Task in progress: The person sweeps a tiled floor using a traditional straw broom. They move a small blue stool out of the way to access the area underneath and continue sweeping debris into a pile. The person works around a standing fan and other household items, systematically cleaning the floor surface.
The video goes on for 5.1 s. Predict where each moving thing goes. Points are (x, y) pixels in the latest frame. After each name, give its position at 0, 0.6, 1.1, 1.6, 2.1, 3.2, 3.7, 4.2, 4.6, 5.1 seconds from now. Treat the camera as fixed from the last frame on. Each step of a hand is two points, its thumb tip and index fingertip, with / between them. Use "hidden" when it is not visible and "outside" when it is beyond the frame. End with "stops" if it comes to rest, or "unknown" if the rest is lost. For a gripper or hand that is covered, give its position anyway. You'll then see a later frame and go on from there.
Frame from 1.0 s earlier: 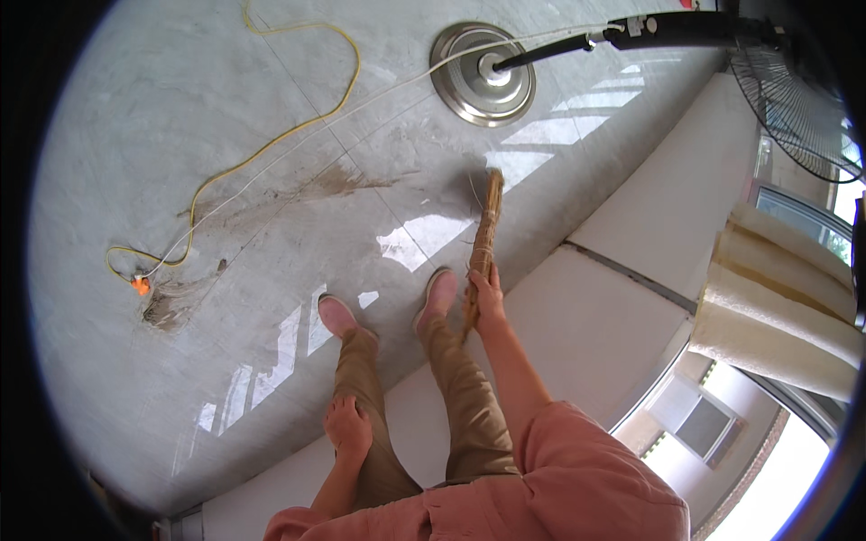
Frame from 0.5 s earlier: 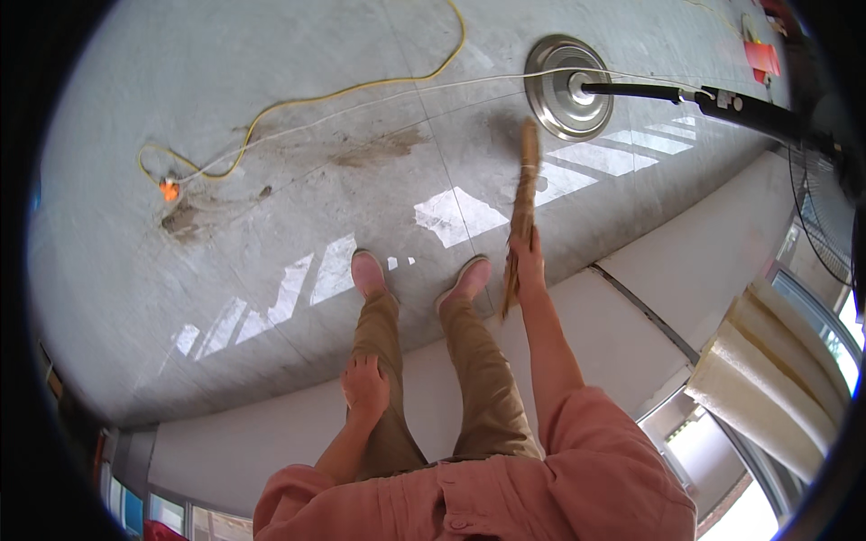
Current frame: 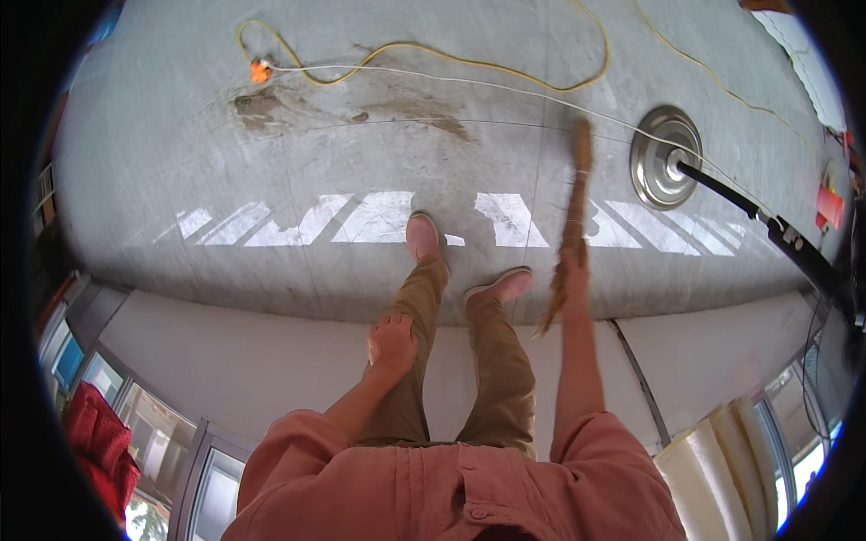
straw hand broom: (575, 216) (494, 176) (542, 19) outside (513, 170) (496, 280) (463, 306) (375, 259) (403, 340) (365, 343)
left hand: (411, 332)/(409, 323) (427, 319)/(426, 313) (449, 295)/(445, 289) (481, 319)/(467, 314) (547, 316)/(533, 312) outside unknown
right hand: (561, 248)/(574, 237) (496, 235)/(514, 204) (546, 60)/(560, 50) (579, 13)/(576, 10) (592, 214)/(573, 177) (507, 275)/(498, 244) (493, 315)/(481, 285) (393, 259)/(395, 248) (400, 329)/(402, 319) (371, 342)/(377, 332)

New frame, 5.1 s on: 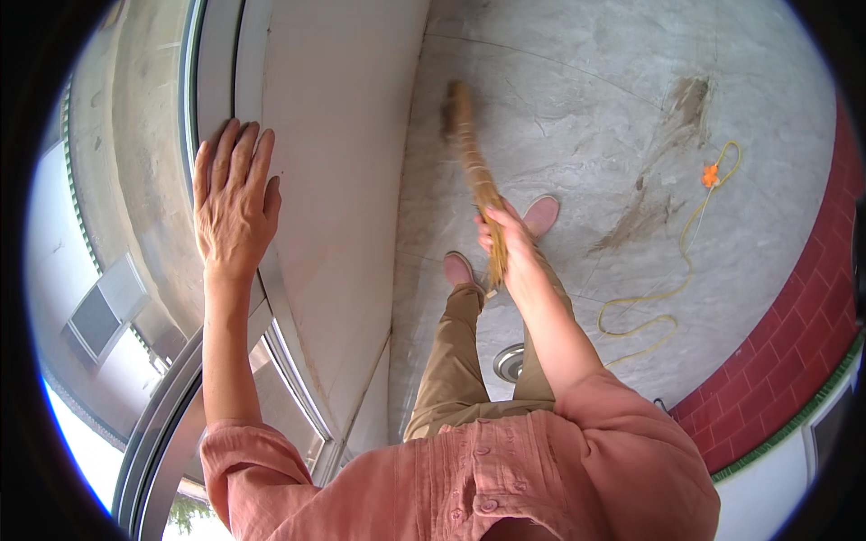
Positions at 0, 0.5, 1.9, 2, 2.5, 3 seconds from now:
straw hand broom: (476, 173) (640, 155) (689, 222) (636, 194) (677, 150) (501, 91)
left hand: (267, 176)/(275, 128) (273, 185)/(275, 132) (267, 190)/(270, 139) (268, 188)/(271, 136) (275, 197)/(279, 144) outside
right hand: (495, 201)/(493, 196) (637, 190)/(629, 189) (678, 255)/(674, 249) (646, 240)/(641, 232) (631, 205)/(630, 199) (526, 140)/(523, 136)

